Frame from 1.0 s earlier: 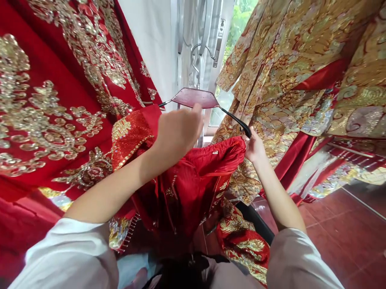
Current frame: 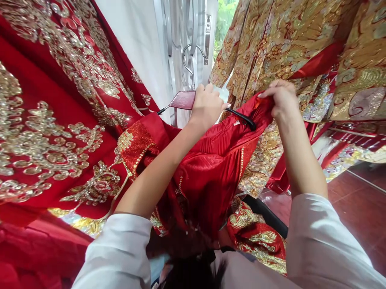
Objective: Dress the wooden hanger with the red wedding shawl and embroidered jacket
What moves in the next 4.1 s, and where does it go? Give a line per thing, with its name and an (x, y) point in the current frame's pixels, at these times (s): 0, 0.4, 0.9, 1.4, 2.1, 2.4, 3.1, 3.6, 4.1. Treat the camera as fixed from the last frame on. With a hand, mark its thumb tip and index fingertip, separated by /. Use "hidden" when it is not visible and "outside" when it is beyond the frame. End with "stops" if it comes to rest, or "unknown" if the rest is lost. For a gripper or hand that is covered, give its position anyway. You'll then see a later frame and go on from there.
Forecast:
red pleated garment with gold embroidery: (197, 172) (202, 167) (189, 175) (190, 176) (192, 167) (194, 162) (196, 173) (193, 169) (198, 165)
left hand: (228, 102)/(219, 107) (230, 102)/(219, 106) (223, 105)/(219, 107) (158, 112)/(155, 112) (148, 117)/(134, 128) (165, 91)/(160, 111) (184, 106)/(182, 94) (221, 102)/(219, 108) (214, 98)/(210, 106)

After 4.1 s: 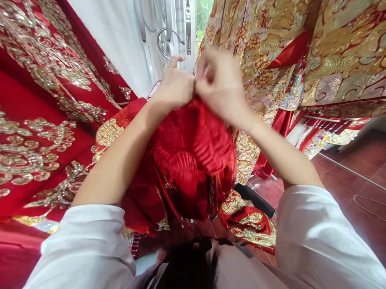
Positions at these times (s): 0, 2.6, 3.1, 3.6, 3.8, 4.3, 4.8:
left hand: (196, 88)/(193, 97) (155, 90)/(148, 111) (144, 102)/(143, 109) (150, 105)/(142, 110) (159, 115)/(147, 88) (166, 131)/(162, 115) (159, 129)/(157, 136)
right hand: (206, 82)/(198, 83) (196, 93)/(209, 104) (213, 104)/(211, 111) (220, 106)/(220, 106) (205, 139)/(213, 134) (187, 142)/(188, 142) (185, 82)/(195, 97)

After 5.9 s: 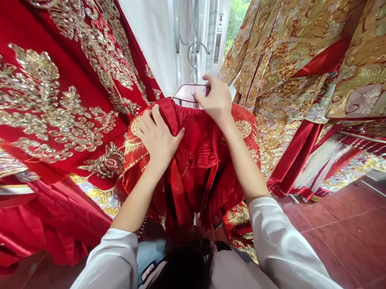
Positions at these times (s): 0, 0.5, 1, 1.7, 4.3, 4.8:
red pleated garment with gold embroidery: (193, 161) (191, 158) (188, 155) (191, 153) (193, 157) (194, 156)
right hand: (195, 91)/(202, 89) (187, 92)/(201, 96) (186, 90)/(204, 93) (191, 91)/(209, 96) (239, 108)/(237, 115) (225, 162)/(231, 162)

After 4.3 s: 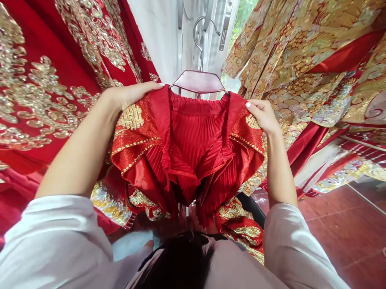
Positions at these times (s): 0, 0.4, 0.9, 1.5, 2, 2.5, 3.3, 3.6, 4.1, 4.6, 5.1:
red pleated garment with gold embroidery: (190, 153) (192, 151) (186, 146) (187, 144) (188, 146) (189, 146) (188, 144) stops
right hand: (244, 103)/(240, 110) (223, 159)/(229, 160) (192, 171)/(199, 175) (201, 172)/(204, 177) (184, 195)/(184, 197) (183, 198)/(184, 202) (187, 185)/(182, 192) (188, 184)/(185, 192) (188, 174)/(184, 180) (188, 170)/(187, 178) (190, 163)/(190, 176)

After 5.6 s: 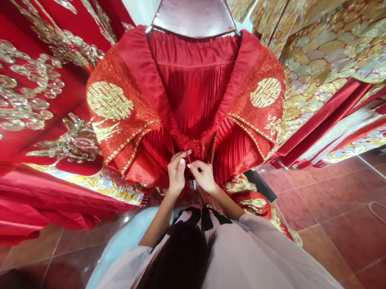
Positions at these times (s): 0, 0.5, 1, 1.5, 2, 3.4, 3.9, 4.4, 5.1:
red pleated garment with gold embroidery: (189, 124) (188, 124) (188, 126) (188, 127) (189, 131) (193, 140) (192, 130) (188, 130) (193, 133)
left hand: (186, 158)/(191, 156) (188, 158)/(193, 161) (189, 169)/(192, 167) (190, 156)/(184, 156) (174, 161)/(162, 162) (188, 145)/(162, 155) unknown
right hand: (188, 164)/(188, 171) (197, 151)/(199, 160) (193, 163)/(192, 167) (193, 166)/(193, 171) (191, 168)/(190, 171) (212, 151)/(219, 137) (315, 72)/(327, 64) (263, 88)/(265, 87) (208, 102)/(206, 103)

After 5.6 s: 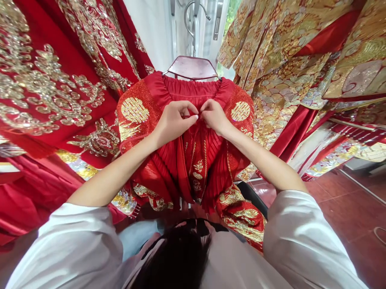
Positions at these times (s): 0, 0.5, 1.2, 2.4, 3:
left hand: (196, 117)/(198, 117) (165, 71)/(146, 74) (191, 96)/(190, 99) (181, 103)/(177, 105) (176, 104)/(174, 106)

